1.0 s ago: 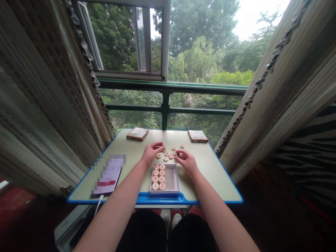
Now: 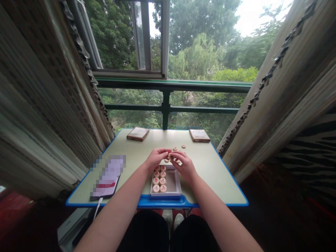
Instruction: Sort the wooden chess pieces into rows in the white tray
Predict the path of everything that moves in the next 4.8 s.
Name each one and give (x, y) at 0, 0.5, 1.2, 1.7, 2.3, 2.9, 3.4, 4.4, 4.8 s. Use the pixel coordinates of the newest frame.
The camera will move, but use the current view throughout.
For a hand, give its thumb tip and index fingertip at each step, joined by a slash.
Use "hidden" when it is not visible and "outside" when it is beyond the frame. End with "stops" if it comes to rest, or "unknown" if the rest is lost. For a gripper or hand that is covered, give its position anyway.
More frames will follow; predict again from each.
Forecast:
round wooden chess piece: (171, 155) (173, 154) (173, 156) (174, 157) (174, 157) (174, 171) (173, 173) (174, 170) (174, 170)
round wooden chess piece: (170, 154) (171, 155) (173, 157) (174, 159) (174, 160) (174, 173) (173, 175) (174, 172) (174, 172)
left hand: (172, 153)/(173, 151) (172, 154)/(174, 150) (172, 155)/(174, 151) (174, 158)/(176, 152) (172, 154)/(174, 150) (155, 141)/(154, 146) (153, 141)/(149, 147) (154, 140)/(150, 146) (157, 141)/(154, 147)
right hand: (172, 160)/(169, 155) (174, 157)/(173, 152) (173, 159)/(171, 154) (173, 159)/(171, 156) (174, 160)/(172, 156) (175, 176)/(172, 171) (175, 176)/(172, 172) (176, 173)/(173, 169) (177, 172)/(174, 169)

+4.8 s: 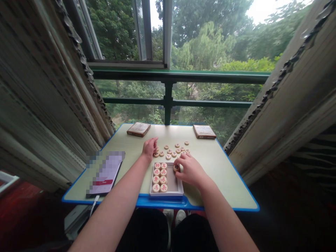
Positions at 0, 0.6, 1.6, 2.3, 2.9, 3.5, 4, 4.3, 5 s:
round wooden chess piece: hidden hidden hidden hidden hidden (158, 152) (156, 152) (157, 151) (172, 156)
left hand: (158, 137)/(155, 143) (158, 136)/(154, 143) (159, 138)/(155, 143) (156, 138)/(154, 142) (156, 148)/(162, 143) (159, 153)/(159, 149) (155, 156)/(159, 149) (156, 153)/(158, 149) (173, 160)/(172, 152)
right hand: (179, 171)/(176, 167) (178, 171)/(174, 167) (176, 168)/(174, 166) (181, 161)/(179, 158) (190, 153)/(185, 151) (190, 151)/(186, 150) (191, 150)/(187, 148) (194, 150)/(189, 148) (174, 159)/(171, 158)

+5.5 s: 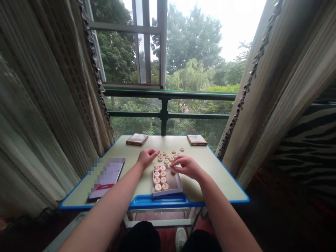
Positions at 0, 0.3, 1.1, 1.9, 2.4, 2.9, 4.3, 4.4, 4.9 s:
round wooden chess piece: (171, 166) (173, 180) (173, 179) (174, 177) stops
left hand: (160, 151)/(157, 155) (158, 148)/(154, 156) (155, 147)/(153, 155) (157, 149)/(154, 156) (157, 149)/(154, 156) (157, 149)/(154, 156) (163, 158)/(159, 162) (163, 157)/(159, 162) (160, 152)/(160, 156)
right hand: (172, 169)/(170, 167) (175, 182)/(172, 181) (175, 180)/(171, 177) (175, 178)/(173, 177) (176, 178)/(174, 177) (175, 170)/(174, 170) (182, 172)/(182, 177) (181, 172)/(182, 177) (180, 160)/(177, 162)

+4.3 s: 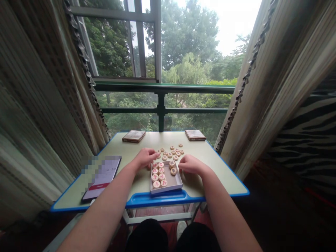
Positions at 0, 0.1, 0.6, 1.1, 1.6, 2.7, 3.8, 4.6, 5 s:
round wooden chess piece: hidden hidden hidden hidden hidden (176, 149) (178, 150) (175, 151) (173, 166)
left hand: (161, 153)/(156, 158) (161, 153)/(157, 158) (158, 148)/(158, 152) (159, 145)/(160, 152) (159, 145)/(161, 153) (155, 144)/(155, 145) (157, 148)/(155, 153) stops
right hand: (181, 167)/(181, 172) (180, 167)/(181, 172) (178, 155)/(176, 157) (170, 149)/(168, 153) (172, 149)/(170, 154) (176, 148)/(175, 150) (177, 148)/(177, 147) (174, 153)/(174, 149) (175, 172)/(171, 167)

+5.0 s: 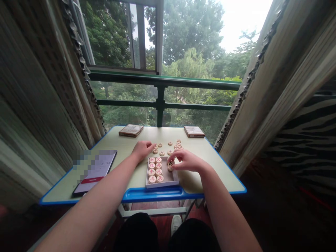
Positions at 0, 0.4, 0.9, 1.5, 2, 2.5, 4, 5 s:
right hand: (172, 168)/(168, 163) (173, 169)/(168, 165) (170, 170)/(170, 166) (171, 169)/(171, 166) (171, 168)/(170, 164) (171, 168)/(170, 164) (181, 151)/(177, 149) (177, 152)/(176, 149)

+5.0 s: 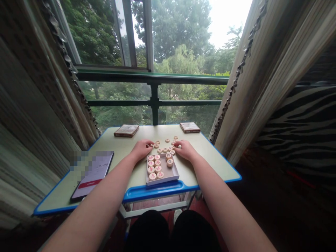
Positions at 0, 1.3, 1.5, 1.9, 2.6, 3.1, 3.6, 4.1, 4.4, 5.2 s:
round wooden chess piece: (175, 146) (176, 146) (176, 146) (171, 144) (169, 146) (168, 156) (171, 169) (169, 172) stops
round wooden chess piece: hidden (154, 146) (154, 146) (157, 145) (166, 145) (165, 153) hidden hidden hidden hidden
left hand: (153, 147)/(155, 145) (155, 145)/(155, 146) (156, 144)/(155, 145) (159, 143)/(159, 143) (167, 147)/(167, 144) (164, 156)/(164, 149) (150, 148)/(153, 149) (141, 140)/(144, 142) (141, 139)/(143, 144) (142, 139)/(145, 146)
right hand: (174, 148)/(173, 145) (175, 148)/(174, 146) (175, 146)/(174, 143) (170, 146)/(171, 139) (167, 147)/(169, 145) (170, 159)/(169, 154) (173, 169)/(172, 167) (173, 172)/(172, 172) (172, 179)/(168, 178) (169, 183)/(166, 177)

